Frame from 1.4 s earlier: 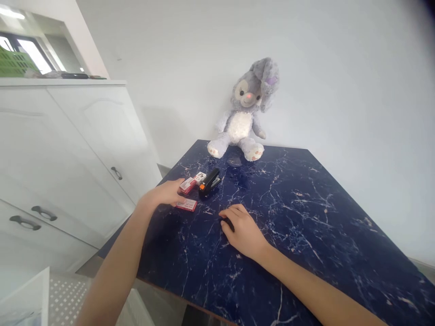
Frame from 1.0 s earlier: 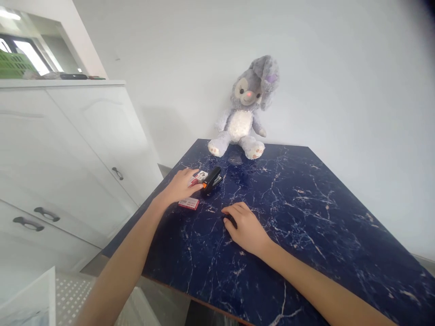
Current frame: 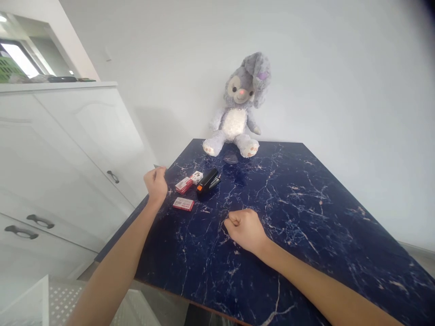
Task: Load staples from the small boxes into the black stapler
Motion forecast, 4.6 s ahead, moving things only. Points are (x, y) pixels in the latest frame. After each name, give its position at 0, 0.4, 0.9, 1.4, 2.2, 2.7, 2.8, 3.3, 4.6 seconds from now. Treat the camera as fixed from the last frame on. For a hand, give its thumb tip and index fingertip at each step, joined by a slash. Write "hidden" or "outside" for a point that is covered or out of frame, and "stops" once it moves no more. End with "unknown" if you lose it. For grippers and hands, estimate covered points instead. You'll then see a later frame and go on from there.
black stapler with orange button: (208, 182) (208, 182) (208, 182) (210, 182) (258, 205) stops
red and white staple box: (184, 204) (184, 204) (184, 204) (192, 205) (227, 231) (256, 226) (254, 229) (243, 211) (251, 216)
red and white staple box: (184, 185) (184, 185) (187, 183) (202, 187) (237, 197) stops
small white box with dark print: (197, 177) (197, 177) (197, 177) (204, 175) (249, 193) stops
left hand: (164, 168)/(159, 181) (175, 172)/(168, 184) (186, 181)/(189, 180) (207, 193)/(207, 186) (220, 238)/(228, 231) (248, 210)/(252, 217) (244, 214)/(251, 220) (239, 209)/(241, 208) (248, 219)/(250, 211)
right hand: (231, 219)/(243, 228) (231, 221)/(243, 228) (230, 220)/(243, 228) (230, 215)/(238, 225) (263, 208)/(264, 198) (265, 239)/(260, 220) (263, 240)/(258, 222) (268, 227)/(264, 212) (268, 223)/(270, 224)

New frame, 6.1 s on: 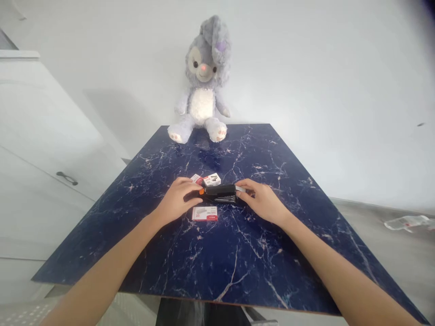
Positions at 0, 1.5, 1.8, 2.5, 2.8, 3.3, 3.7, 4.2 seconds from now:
right hand: (239, 191)/(235, 188) (246, 194)/(244, 190) (241, 199)/(241, 197) (243, 201)/(242, 197) (255, 192)/(249, 188) (250, 197)/(247, 196) (249, 195)/(247, 191) (240, 202)/(235, 181)

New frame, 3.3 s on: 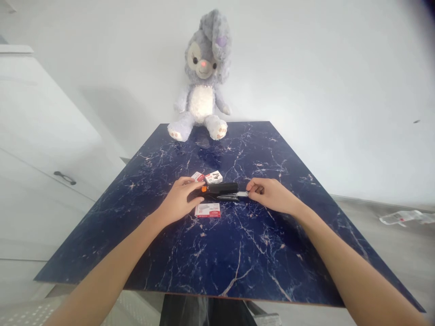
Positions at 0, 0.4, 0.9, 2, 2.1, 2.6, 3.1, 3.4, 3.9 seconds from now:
black stapler with orange button: (221, 190) (221, 190) (219, 188) (228, 189) (234, 190) (233, 190) stops
red and white staple box: (207, 210) (207, 210) (207, 210) (224, 222) (225, 223) (217, 209) stops
red and white staple box: (198, 177) (198, 177) (198, 177) (198, 177) (198, 177) (198, 177) (198, 177) (198, 177) (195, 185)
left hand: (201, 198)/(205, 184) (200, 198)/(203, 183) (200, 198)/(203, 185) (218, 212)/(223, 197) (225, 231)/(233, 210) (217, 223)/(221, 198) (219, 225)/(224, 198) (213, 211)/(217, 189) (197, 194)/(194, 180)
right hand: (253, 194)/(249, 193) (252, 192)/(249, 188) (243, 198)/(238, 178) (235, 188)/(235, 174) (235, 187)/(234, 174) (235, 191)/(236, 177) stops

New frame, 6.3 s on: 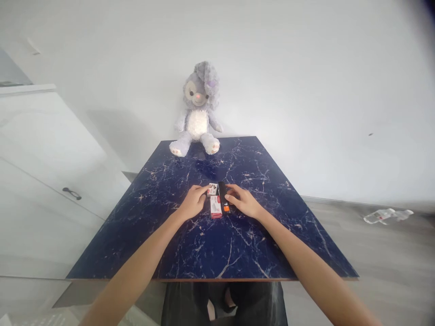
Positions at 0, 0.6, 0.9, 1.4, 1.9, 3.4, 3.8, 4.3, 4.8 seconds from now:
black stapler with orange button: (224, 197) (223, 196) (243, 177) (260, 167) (263, 173) stops
red and white staple box: (216, 216) (216, 215) (237, 196) (256, 184) stops
red and white staple box: (215, 206) (215, 207) (237, 189) (255, 176) stops
small white box with dark print: (213, 189) (213, 192) (234, 178) (251, 168) stops
left hand: (204, 196)/(211, 185) (213, 219)/(213, 194) (237, 203)/(235, 181) (219, 179)/(220, 171) (208, 187)/(212, 181) stops
right hand: (226, 196)/(224, 187) (225, 196)/(223, 191) (243, 183)/(243, 180) (269, 165)/(270, 158) (211, 186)/(210, 178) (214, 187)/(212, 180) stops

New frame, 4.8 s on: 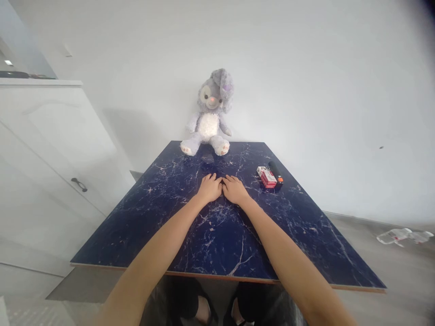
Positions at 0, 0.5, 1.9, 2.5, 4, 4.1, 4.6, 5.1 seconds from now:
black stapler with orange button: (275, 174) (275, 174) (275, 174) (275, 174) (275, 174) (275, 174) (239, 166) (177, 167)
red and white staple box: (270, 185) (270, 185) (270, 185) (270, 185) (270, 185) (270, 185) (232, 183) (166, 180)
red and white staple box: (268, 177) (268, 177) (268, 177) (268, 177) (268, 177) (268, 177) (232, 176) (170, 174)
small white box with dark print: (262, 170) (262, 170) (262, 170) (262, 170) (262, 170) (257, 170) (229, 168) (172, 167)
left hand: (221, 183)/(221, 177) (221, 182)/(222, 177) (220, 182)/(221, 177) (220, 182)/(221, 177) (216, 178)/(218, 174) (202, 172)/(205, 169) (175, 175)/(180, 172) (165, 172)/(169, 175)
right hand: (224, 184)/(222, 178) (225, 184)/(223, 178) (224, 183)/(222, 178) (224, 183)/(222, 178) (231, 178)/(230, 171) (251, 169)/(253, 162) (239, 171)/(241, 170) (176, 174)/(181, 167)

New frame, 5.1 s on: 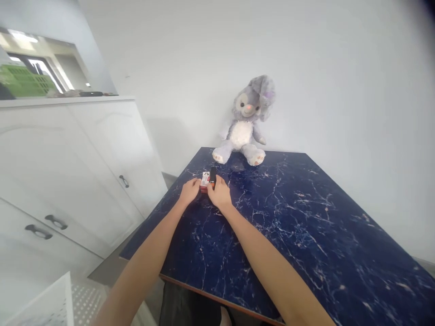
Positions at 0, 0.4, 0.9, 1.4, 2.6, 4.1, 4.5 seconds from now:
black stapler with orange button: (213, 177) (211, 180) (211, 180) (211, 180) (224, 189) stops
red and white staple box: (205, 182) (202, 180) (202, 180) (202, 182) (203, 180) (214, 181) (229, 187)
left hand: (198, 180)/(202, 182) (200, 182)/(200, 177) (197, 181)/(197, 179) (199, 183)/(201, 181) (205, 186)/(197, 176) (207, 180)/(207, 176) (216, 184)/(216, 181)
right hand: (210, 183)/(214, 175) (215, 186)/(217, 176) (214, 186)/(216, 175) (218, 181)/(219, 170) (243, 182)/(237, 178) (241, 178)/(240, 176) (231, 179)/(231, 181)

